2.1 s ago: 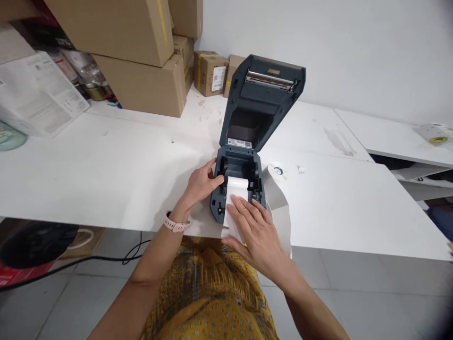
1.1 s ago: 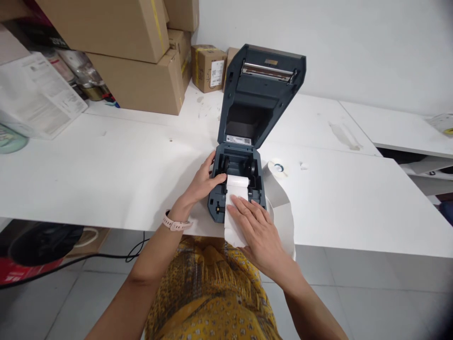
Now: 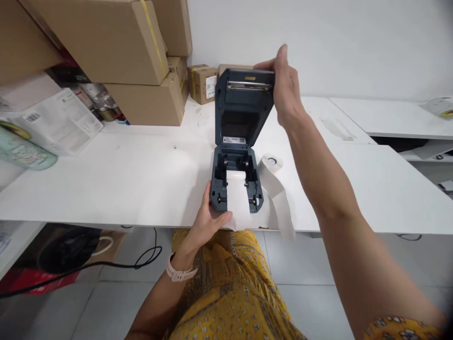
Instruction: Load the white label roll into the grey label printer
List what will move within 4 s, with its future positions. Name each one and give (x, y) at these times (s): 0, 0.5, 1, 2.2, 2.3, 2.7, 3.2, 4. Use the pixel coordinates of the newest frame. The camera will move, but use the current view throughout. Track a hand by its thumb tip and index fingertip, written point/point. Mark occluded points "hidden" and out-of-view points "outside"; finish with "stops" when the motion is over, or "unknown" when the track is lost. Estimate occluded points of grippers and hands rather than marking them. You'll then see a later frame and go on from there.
grey label printer with hinged lid: (238, 140) (238, 173) (237, 173) (238, 173) (238, 173) (240, 171) (238, 148) (241, 165)
left hand: (231, 206)/(209, 179) (215, 188)/(202, 164) (226, 190)/(212, 170) (215, 213)/(221, 226) (203, 209)/(213, 217) (206, 191)/(208, 171) (224, 170)/(216, 151) (220, 170)/(213, 149)
right hand: (289, 32)/(259, 65) (254, 204)/(243, 184) (254, 202)/(244, 184) (237, 191)/(237, 185) (236, 189)/(236, 186) (268, 204)/(268, 176) (271, 97)/(278, 62) (230, 173)/(227, 165)

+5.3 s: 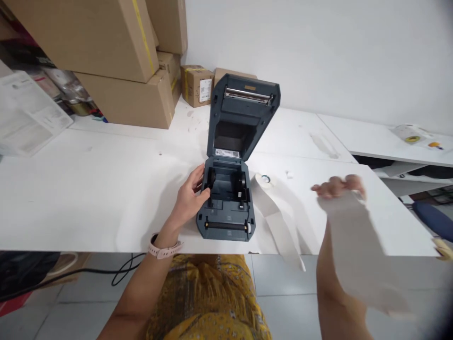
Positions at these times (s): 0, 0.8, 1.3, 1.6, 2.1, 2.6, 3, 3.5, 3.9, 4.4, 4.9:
thin white paper roll: (341, 198) (299, 193) (280, 190) stops
thick white label roll: (263, 181) (263, 181) (295, 163) (226, 182) (226, 184) stops
left hand: (211, 188)/(205, 164) (211, 185)/(204, 163) (207, 188)/(205, 163) (207, 188)/(204, 163) (206, 188)/(205, 164) (208, 188)/(208, 168) (207, 188)/(209, 170) (220, 212)/(205, 185) (219, 215)/(237, 201) (220, 223)/(240, 218) (240, 241)/(240, 212)
right hand: (354, 195)/(333, 185) (270, 192)/(265, 168) (301, 169)/(283, 156) (220, 204)/(220, 177) (212, 198)/(213, 177) (204, 253)/(206, 218) (204, 252)/(206, 220) (208, 265)/(206, 236) (251, 211)/(241, 204) stops

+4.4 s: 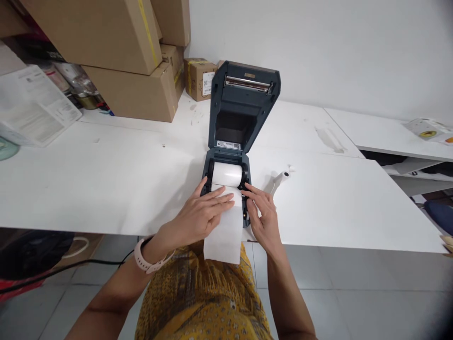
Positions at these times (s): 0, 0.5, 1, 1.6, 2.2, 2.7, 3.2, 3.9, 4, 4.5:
grey label printer with hinged lid: (232, 144) (232, 144) (232, 144) (232, 144) (232, 144) (232, 178) (229, 182) stops
left hand: (219, 209)/(238, 205) (237, 226)/(239, 200) (240, 236)/(241, 203) (242, 238)/(240, 203) (244, 262)/(241, 225) (225, 274)/(238, 266) (217, 193)/(208, 171) (206, 234)/(206, 243) (221, 232)/(218, 244) (224, 229)/(216, 244)
right hand: (250, 200)/(239, 192) (250, 201)/(241, 191) (250, 200)/(241, 191) (251, 200)/(241, 192) (325, 76)/(281, 82) (276, 177)/(247, 167) (249, 206)/(257, 176) (250, 205)/(255, 175) (249, 204)/(254, 176) (248, 205)/(260, 176)

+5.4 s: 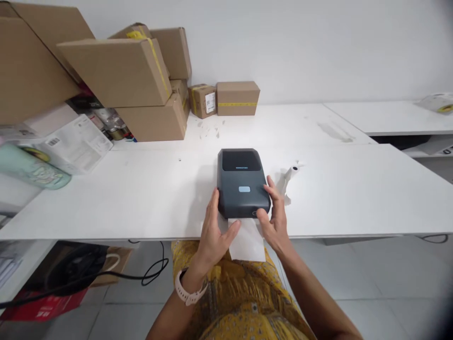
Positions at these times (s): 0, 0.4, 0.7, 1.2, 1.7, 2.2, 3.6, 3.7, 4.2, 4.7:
grey label printer with hinged lid: (242, 183) (241, 182) (243, 180) (240, 154) (239, 146) stops
thin white paper roll: (291, 174) (291, 174) (291, 174) (291, 174) (291, 174) hidden hidden (275, 173) (238, 183) (237, 180)
thick white label roll: (239, 175) (239, 175) (239, 175) (239, 175) (239, 174) (240, 173) (270, 152) stops
left hand: (238, 218)/(217, 187) (225, 204)/(216, 186) (212, 194)/(214, 175) (225, 155)/(218, 139) (223, 181)/(220, 159) (221, 180)/(217, 156) (221, 180)/(219, 156) (221, 180)/(219, 157) (224, 180)/(216, 160) (225, 180)/(219, 158)
right hand: (258, 206)/(262, 183) (269, 205)/(268, 183) (277, 192)/(271, 168) (262, 93)/(262, 82) (235, 163)/(235, 149) (243, 181)/(223, 149) unknown

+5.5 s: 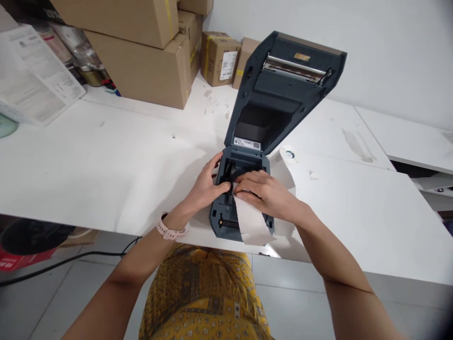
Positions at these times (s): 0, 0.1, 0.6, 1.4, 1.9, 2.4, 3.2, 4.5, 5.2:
left hand: (229, 184)/(225, 152) (229, 184)/(225, 152) (231, 184)/(224, 152) (228, 183)/(249, 179) (248, 191)/(252, 183) (248, 194)/(250, 190) (242, 185)/(249, 190) (255, 209)/(250, 190) (249, 196)/(250, 189)
right hand: (236, 195)/(234, 194) (235, 202)/(233, 193) (229, 206)/(233, 179) (233, 211)/(244, 195) (236, 255)/(237, 231) (229, 258)/(235, 231) (220, 259)/(229, 224) (279, 222)/(275, 182) (263, 271)/(250, 221)

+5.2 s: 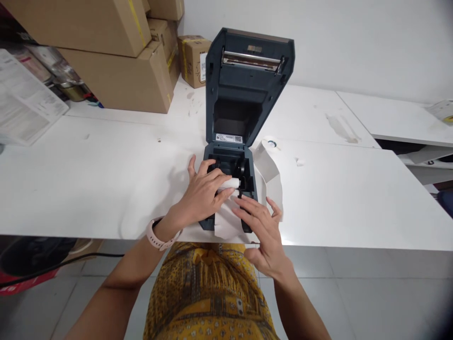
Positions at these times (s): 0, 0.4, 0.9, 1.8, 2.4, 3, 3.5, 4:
grey label printer with hinged lid: (234, 132) (234, 132) (234, 132) (233, 136) (230, 184) stops
left hand: (232, 188)/(233, 181) (223, 180)/(232, 179) (219, 176)/(231, 169) (195, 18)/(228, 38) (221, 205)/(199, 171) (230, 250)/(222, 232) (223, 246)/(231, 243) (209, 221)/(195, 188)
right hand: (242, 253)/(230, 210) (234, 231)/(222, 222) (237, 230)/(222, 226) (259, 265)/(253, 232) (264, 217)/(273, 192) (246, 206)/(260, 180) (245, 209)/(253, 187) (231, 224)/(230, 199)

